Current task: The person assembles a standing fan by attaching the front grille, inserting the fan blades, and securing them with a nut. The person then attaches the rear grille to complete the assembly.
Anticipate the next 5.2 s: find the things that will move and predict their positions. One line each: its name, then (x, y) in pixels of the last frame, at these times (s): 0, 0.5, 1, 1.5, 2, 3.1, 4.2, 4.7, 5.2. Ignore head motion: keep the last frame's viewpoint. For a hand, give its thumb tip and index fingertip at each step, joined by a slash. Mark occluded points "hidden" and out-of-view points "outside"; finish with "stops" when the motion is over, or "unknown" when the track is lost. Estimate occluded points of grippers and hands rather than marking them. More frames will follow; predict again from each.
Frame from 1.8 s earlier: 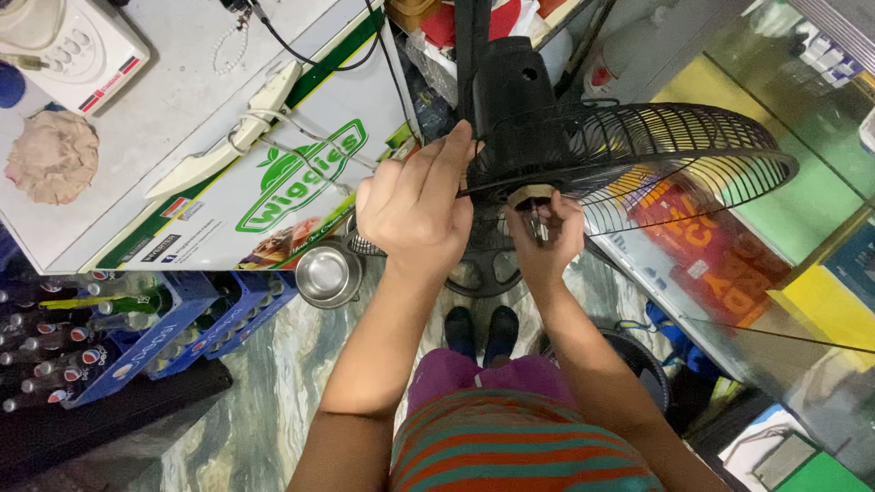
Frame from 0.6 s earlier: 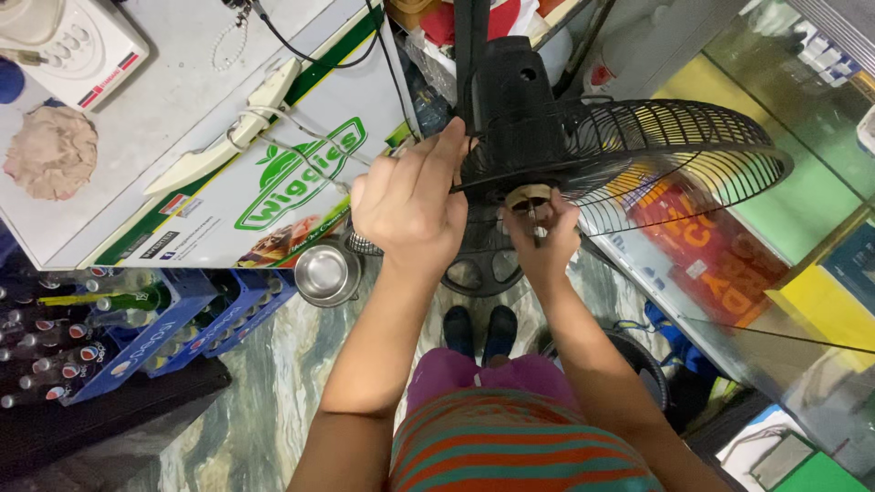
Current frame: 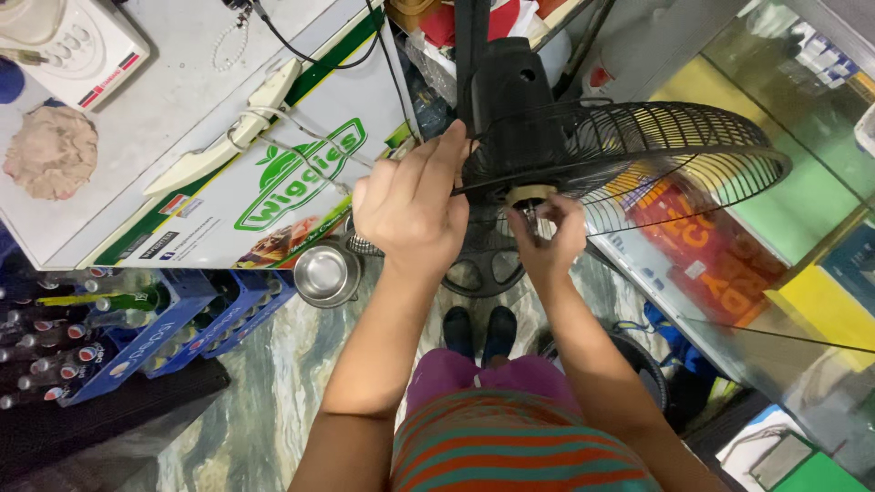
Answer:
left hand: (447, 177)/(454, 119) (450, 165)/(459, 117) (453, 160)/(458, 116) (451, 163)/(458, 116) (451, 164)/(459, 117) (448, 144)/(453, 112) (440, 171)/(448, 115) (433, 171)/(440, 119) (452, 167)/(458, 114)
right hand: (509, 208)/(548, 196) (511, 211)/(548, 197) (510, 208)/(549, 188) (508, 210)/(547, 195) (506, 206)/(548, 193) (541, 197)/(545, 210) (557, 194)/(535, 208) (528, 196)/(529, 202) (559, 196)/(520, 207)

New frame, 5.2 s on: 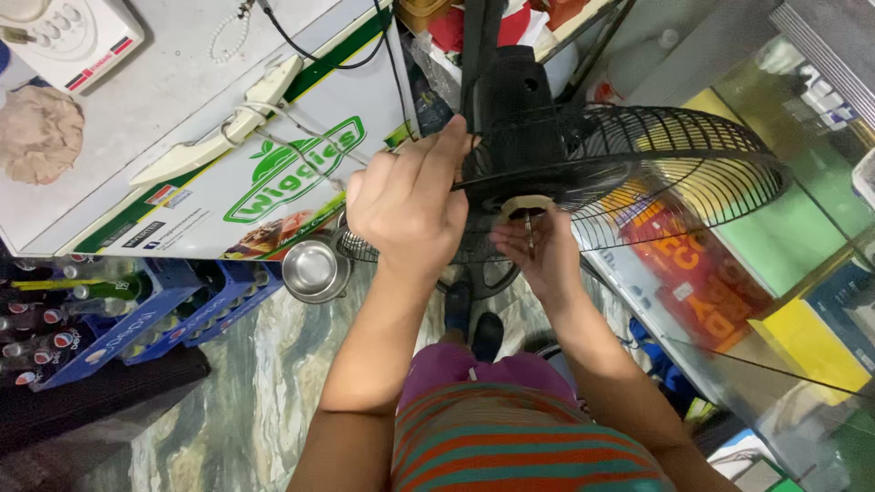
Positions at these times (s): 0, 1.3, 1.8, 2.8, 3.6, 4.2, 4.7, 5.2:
left hand: (447, 169)/(456, 116) (452, 166)/(465, 110) (457, 163)/(473, 112) (461, 159)/(473, 111) (462, 164)/(477, 109) stops
right hand: (552, 204)/(513, 213) (559, 202)/(505, 220) (535, 202)/(518, 218) (553, 200)/(531, 212) (558, 198)/(518, 206) (564, 206)/(532, 214) (557, 202)/(522, 201) (544, 194)/(518, 214)

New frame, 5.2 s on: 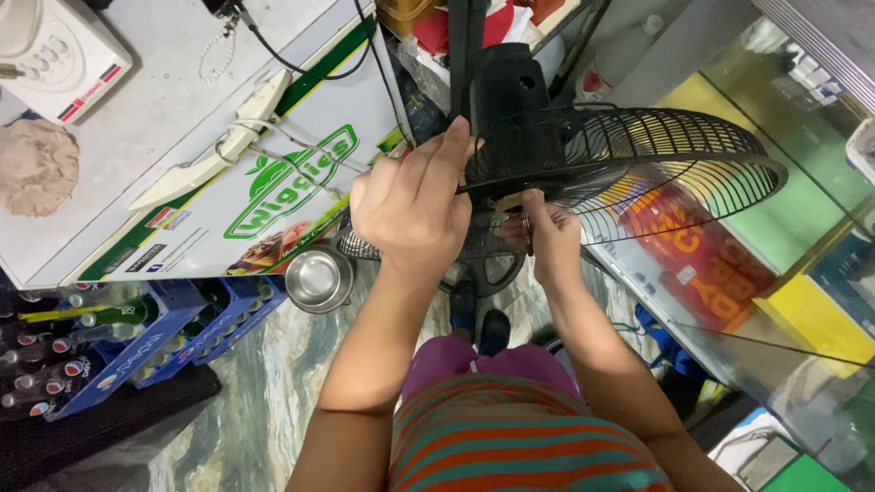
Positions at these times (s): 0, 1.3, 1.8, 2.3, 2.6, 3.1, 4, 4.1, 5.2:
black wire rear fan grille: (565, 178) (560, 180) (561, 179) (560, 180) (562, 180) (559, 179) (558, 190) (554, 192) (542, 199)
right hand: (537, 191)/(512, 213) (553, 201)/(503, 215) (542, 207)/(509, 202) (549, 202)/(522, 212) (550, 196)/(515, 210) stops

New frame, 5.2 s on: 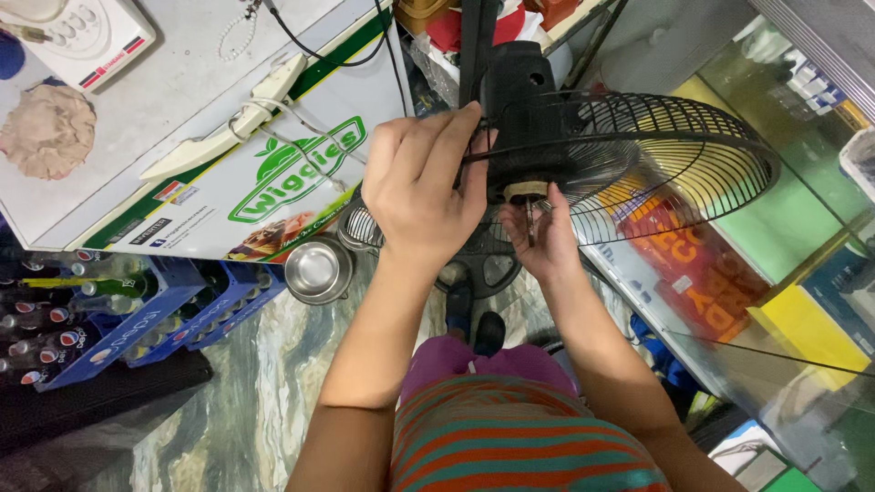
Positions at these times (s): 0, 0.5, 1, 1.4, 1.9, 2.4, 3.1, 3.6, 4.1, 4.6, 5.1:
beige plastic lock nut: (525, 190) (530, 218) (536, 251) stops
black three-blade fan propeller: hidden hidden hidden (573, 417) (573, 417) (573, 417) (570, 433) (594, 419) (631, 417) (637, 426) (606, 366)
black wire rear fan grille: (563, 167) (552, 229) stops
left hand: (477, 140)/(473, 102) (534, 218)/(549, 202) (536, 211)/(539, 205) (580, 284)/(590, 278) (659, 451)/(671, 448) outside/(679, 490) (554, 436)/(584, 428) (577, 426)/(609, 411) (609, 419)/(627, 401) (600, 397)/(622, 368) (523, 343)/(539, 299)
right hand: (557, 185)/(512, 197) (562, 197)/(526, 196) (570, 218)/(562, 221) (604, 288)/(592, 287) (669, 489)/(657, 479) outside (557, 446)/(567, 448) outside (610, 471)/(610, 464) (616, 441)/(627, 431) (586, 378)/(605, 372)

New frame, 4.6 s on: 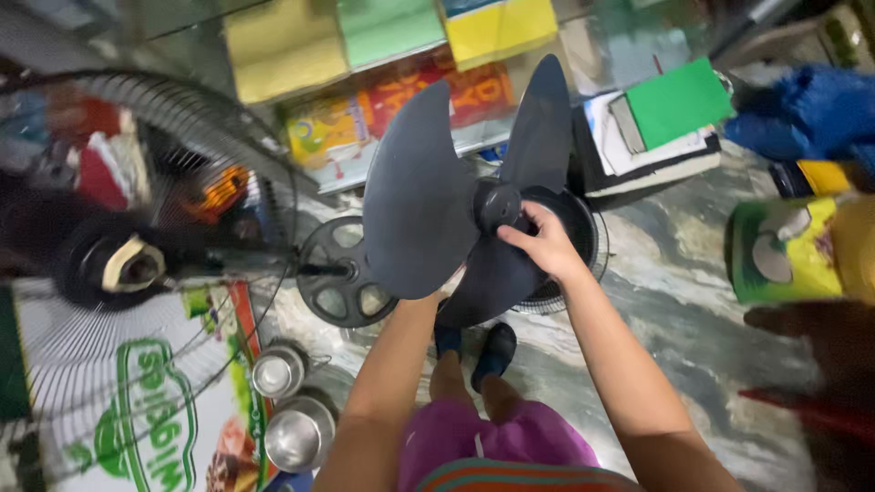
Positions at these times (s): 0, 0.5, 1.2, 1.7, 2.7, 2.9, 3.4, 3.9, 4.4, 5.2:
black three-blade fan propeller: (495, 205) (409, 214) (316, 259) (267, 264) (265, 266) (260, 267) (256, 271) (257, 270) (252, 243) (272, 234)
left hand: (449, 231)/(438, 189) (348, 294)/(316, 250) (204, 359)/(132, 378) (166, 380)/(153, 411) (187, 379)/(165, 408) (184, 380)/(161, 409) (181, 387)/(154, 421) (190, 386)/(172, 421) (192, 357)/(166, 374) (253, 293)/(251, 270)
right hand: (500, 234)/(501, 214) (410, 242)/(416, 217) (345, 268)/(348, 218) (302, 259)/(290, 229) (304, 263)/(284, 231) (304, 261)/(284, 224) (303, 264)/(276, 230) (302, 267)/(287, 232) (298, 268)/(294, 195) (318, 260)/(307, 213)

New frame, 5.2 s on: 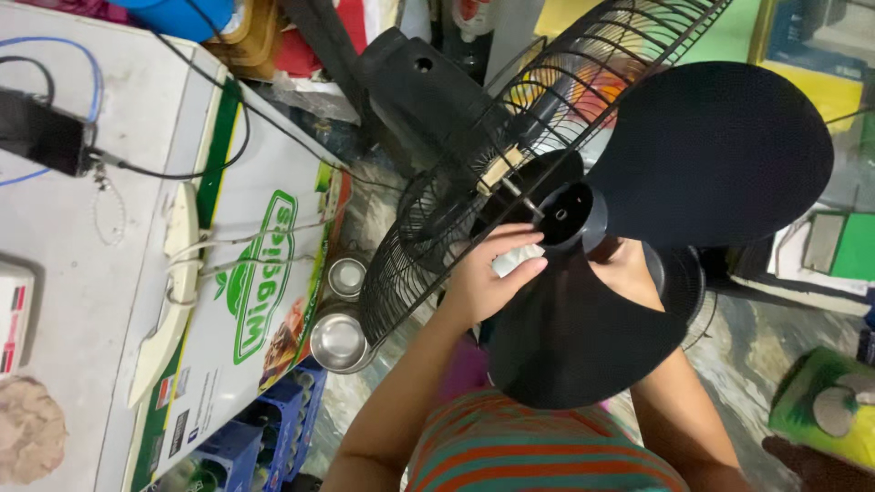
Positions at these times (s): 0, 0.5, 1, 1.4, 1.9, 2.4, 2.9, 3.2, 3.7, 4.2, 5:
black three-blade fan propeller: (571, 216) (566, 221) (568, 227) (563, 225) (568, 222) (555, 217) (543, 207) (537, 204) (535, 202) (533, 203) (527, 210)
left hand: (540, 261)/(538, 236) (537, 251)/(531, 239) (535, 254)/(527, 241) (527, 254)/(525, 244) (508, 274)/(524, 250) (635, 404)/(650, 386) (545, 252)/(547, 229) (529, 247)/(524, 224) (524, 242)/(520, 223) (523, 246)/(522, 226) (519, 252)/(511, 235)
right hand: (570, 254)/(584, 208) (567, 265)/(572, 228) (563, 273)/(567, 239) (558, 267)/(590, 211) (561, 258)/(603, 203) (544, 256)/(594, 195) (546, 245)/(573, 190) (554, 220)/(560, 181) (553, 208)/(563, 181) (554, 206)/(566, 193) (551, 217)/(559, 193)

